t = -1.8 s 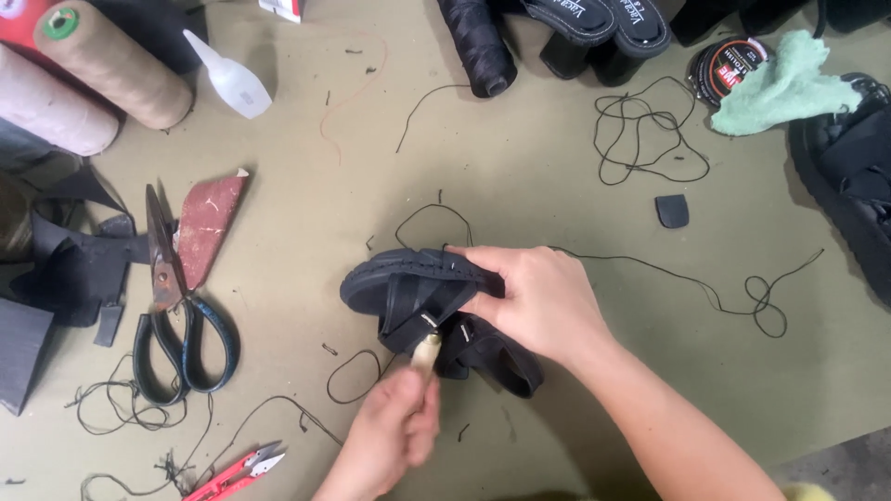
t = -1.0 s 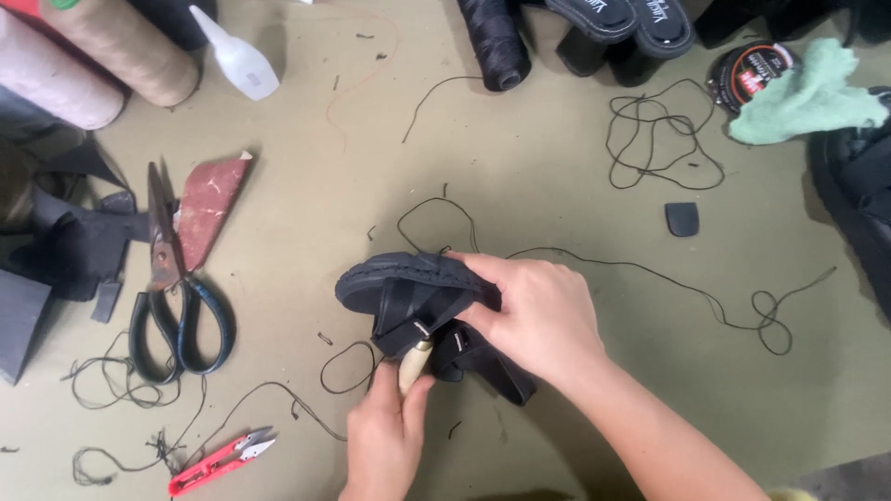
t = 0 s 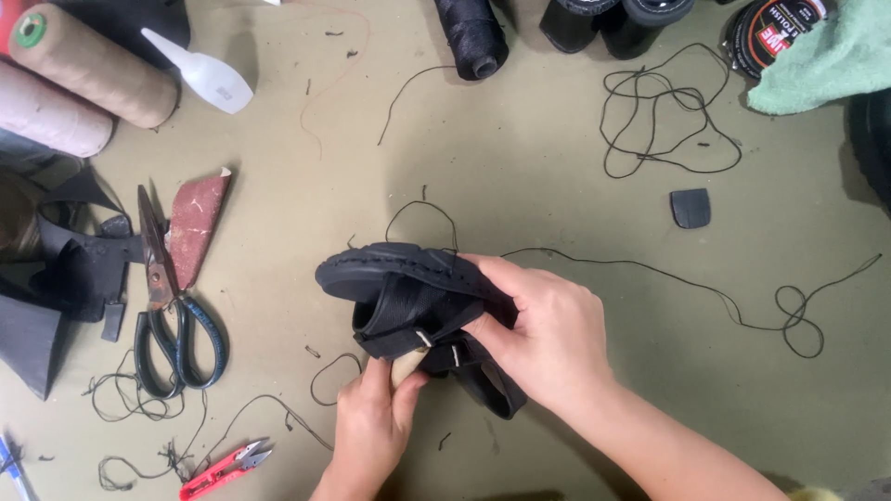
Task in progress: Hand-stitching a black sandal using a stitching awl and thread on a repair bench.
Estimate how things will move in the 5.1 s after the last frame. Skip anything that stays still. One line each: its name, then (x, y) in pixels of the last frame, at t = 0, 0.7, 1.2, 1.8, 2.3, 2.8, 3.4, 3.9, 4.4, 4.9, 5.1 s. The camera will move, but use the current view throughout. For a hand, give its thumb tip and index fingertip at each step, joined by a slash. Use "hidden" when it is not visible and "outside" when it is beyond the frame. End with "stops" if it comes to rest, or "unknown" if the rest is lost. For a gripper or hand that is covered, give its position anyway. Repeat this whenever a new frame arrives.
black sandal: (418, 309) (436, 297) (432, 339) (454, 373) (479, 397) (475, 385) (427, 323) (440, 321) stops
wooden-handled stitching awl: (409, 363) (407, 351) (410, 386) (401, 397) (437, 416) (436, 399) (393, 348) (399, 342) (396, 342) stops
black stitching thread: (654, 269) (654, 269) (654, 269) (654, 269) (654, 269) (654, 269) (654, 269) (412, 229) (507, 164) (456, 227) (471, 249)
left hand: (417, 380)/(399, 350) (413, 363)/(416, 336) (396, 395)/(413, 400) (409, 400)/(391, 410) (415, 423)/(427, 464) (421, 406)/(431, 454) (404, 347)/(389, 386) (401, 348)/(372, 382) stops
right hand: (467, 307)/(457, 270) (477, 298)/(473, 261) (479, 374)/(445, 292) (443, 408)/(373, 276) (444, 424)/(381, 305) (429, 399)/(406, 351) (421, 309)/(400, 302) (420, 241)/(418, 264) (570, 20)/(579, 45) (415, 149)/(426, 182) (428, 211)/(415, 219)

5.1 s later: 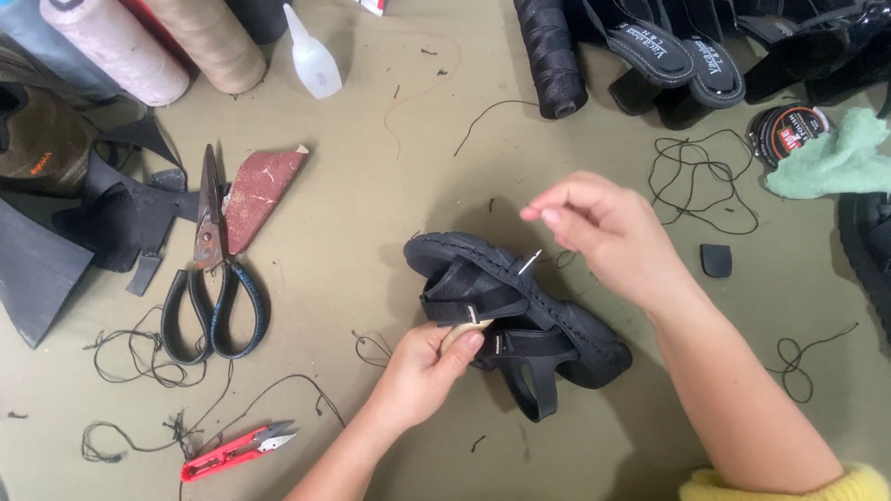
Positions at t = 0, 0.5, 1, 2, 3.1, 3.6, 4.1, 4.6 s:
black sandal: (515, 315) (516, 317) (515, 317) (514, 309) (487, 296) (484, 297) stops
black stitching thread: (561, 255) (545, 240) (550, 245) (548, 265) (683, 298) stops
left hand: (476, 335)/(444, 368) (478, 336)/(446, 371) (478, 335)/(446, 370) (477, 331)/(452, 363) (472, 342)/(449, 337) (455, 334)/(453, 378) (455, 354)/(456, 385) (461, 365)/(443, 384)
right hand: (544, 212)/(526, 217) (547, 257)/(546, 249) (545, 255)/(558, 244) (546, 276)/(563, 262) (521, 299)/(543, 270) (529, 295)/(536, 270) (532, 297)/(531, 273) (528, 298)/(526, 280)

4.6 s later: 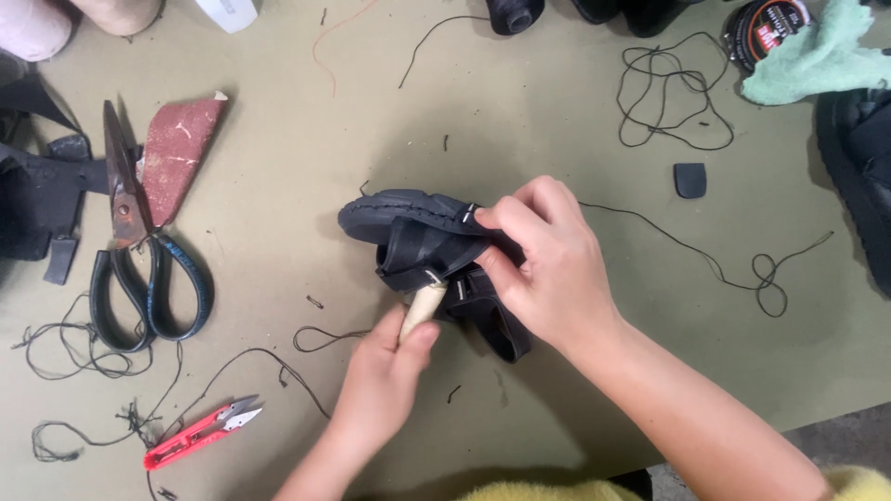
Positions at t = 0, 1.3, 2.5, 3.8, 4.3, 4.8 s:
black sandal: (439, 255) (441, 257) (451, 253) (462, 252) (465, 240) (460, 248)
wooden-handled stitching awl: (426, 301) (428, 312) (417, 306) (402, 379) (406, 333) (418, 313)
black stitching thread: (654, 224) (657, 220) (688, 232) (390, 329) (379, 341) (375, 342)
left hand: (427, 322)/(412, 344) (399, 333)/(421, 374) (422, 344)/(402, 373) (400, 412)/(403, 448) (405, 364)/(403, 409) (417, 338)/(406, 383)
right hand: (489, 243)/(485, 223) (490, 245)/(480, 226) (496, 240)/(495, 225) (491, 225)/(505, 192) (490, 215)/(504, 186) (487, 230)/(500, 195)

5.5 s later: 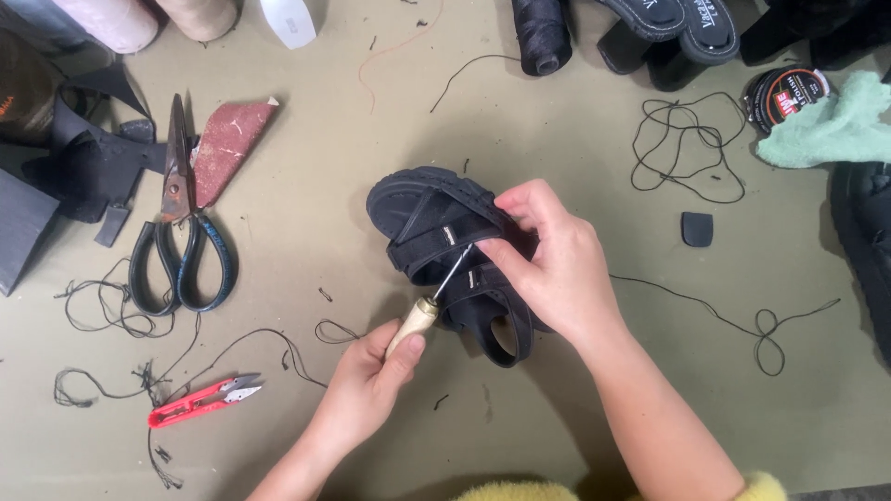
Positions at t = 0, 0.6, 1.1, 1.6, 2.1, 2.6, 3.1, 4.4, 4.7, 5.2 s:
black sandal: (457, 257) (460, 254) (458, 267) (463, 257) (474, 255) (483, 257) (476, 251) (477, 244) (478, 246) (487, 241)
wooden-handled stitching awl: (420, 313) hidden hidden (378, 142) (388, 151) (392, 157) (400, 158) (390, 153) stops
black stitching thread: (338, 333) (304, 337) (322, 384) (499, 206) (511, 196) (493, 209) (494, 189) (494, 190) (527, 160) (522, 195)
left hand: (417, 337)/(397, 371) (45, 458)/(77, 465) outside (403, 174)/(399, 153) (421, 192)/(406, 167) (411, 198)/(404, 182) (408, 197)/(401, 194) (402, 193)/(396, 174) stops
right hand: (486, 245)/(502, 215) (494, 238)/(507, 211) (499, 236)/(494, 213) (498, 208)/(496, 209) (527, 191)/(521, 211) (492, 209)/(522, 239) (496, 158)/(531, 203) (495, 166)/(496, 204) (571, 136)/(555, 165) (519, 194)/(548, 224)

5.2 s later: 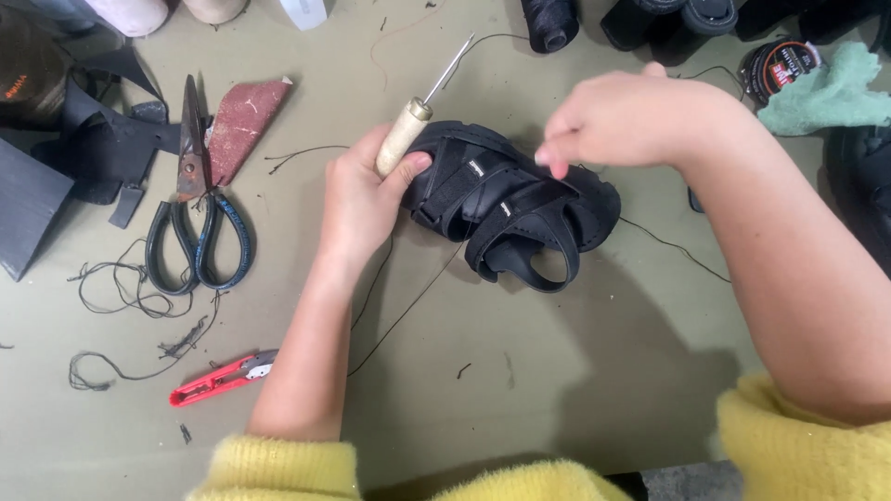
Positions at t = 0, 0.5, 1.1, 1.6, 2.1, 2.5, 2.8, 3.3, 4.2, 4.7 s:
black sandal: (507, 203) (498, 203) (498, 197) (501, 198) (505, 205) (488, 207) (477, 210) (492, 179) (481, 196) (478, 196)
wooden-handled stitching awl: (412, 121) (408, 121) (406, 125) (401, 123) (404, 130) (403, 139) (381, 258) (414, 322) (276, 351) (370, 338)
black stitching thread: (540, 157) (498, 114) (539, 95) (658, 129) (702, 194) (727, 231) (727, 231) (727, 231) (405, 282) (418, 282)
left hand: (424, 158)/(418, 145) (424, 156)/(417, 145) (424, 155)/(417, 134) (426, 156)/(410, 128) (429, 159)/(414, 130) (424, 164)/(413, 140) (407, 285)/(370, 232) (422, 340)/(432, 331) (339, 350)/(330, 378) (385, 349)/(361, 372)
right hand: (540, 151)/(567, 183) (526, 70)/(524, 117) (629, 19)/(603, 67) (679, 67)/(661, 76) unknown

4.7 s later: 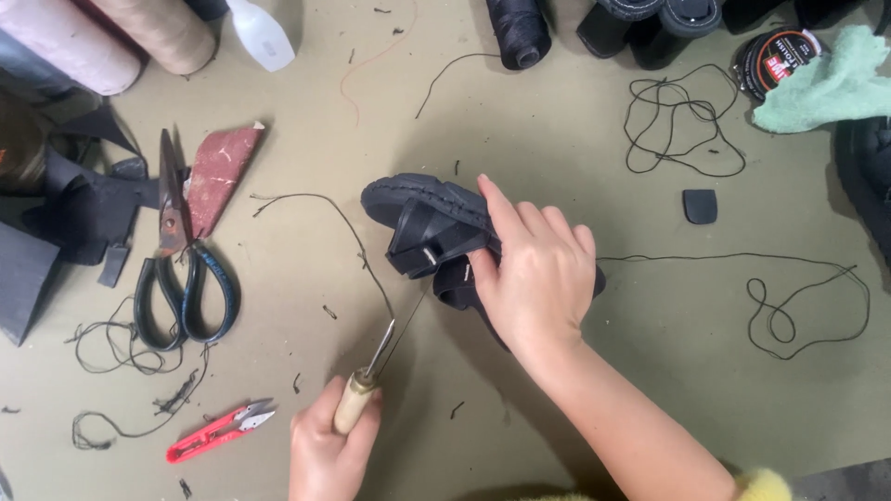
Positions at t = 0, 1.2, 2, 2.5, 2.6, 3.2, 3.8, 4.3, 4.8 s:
black sandal: (452, 244) (447, 229) (442, 267) (461, 281) (462, 282) (471, 286) (479, 315) (479, 299) (478, 289)
wooden-handled stitching awl: (358, 390) (381, 402) (308, 266) (346, 246) (347, 244) (341, 246) (379, 242) (420, 338) (434, 315)
black stitching thread: (404, 327) (416, 332) (670, 261) (674, 277) (674, 280) (684, 274) (654, 246) stops
left hand: (374, 400)/(350, 427) (393, 391)/(394, 380) (343, 281)/(334, 257) (382, 259)/(370, 228) (381, 259)/(369, 229) (372, 261)/(367, 236) (387, 265)/(383, 252) (410, 370)/(376, 382) (428, 341)/(391, 352)
right hand: (489, 246)/(486, 183) (492, 204)/(490, 207) (484, 269)/(487, 254) (504, 266)/(503, 263) (500, 272)/(504, 272) (799, 308)/(796, 307) (567, 309)/(554, 262) (516, 348)/(510, 296) (513, 340)/(512, 290)

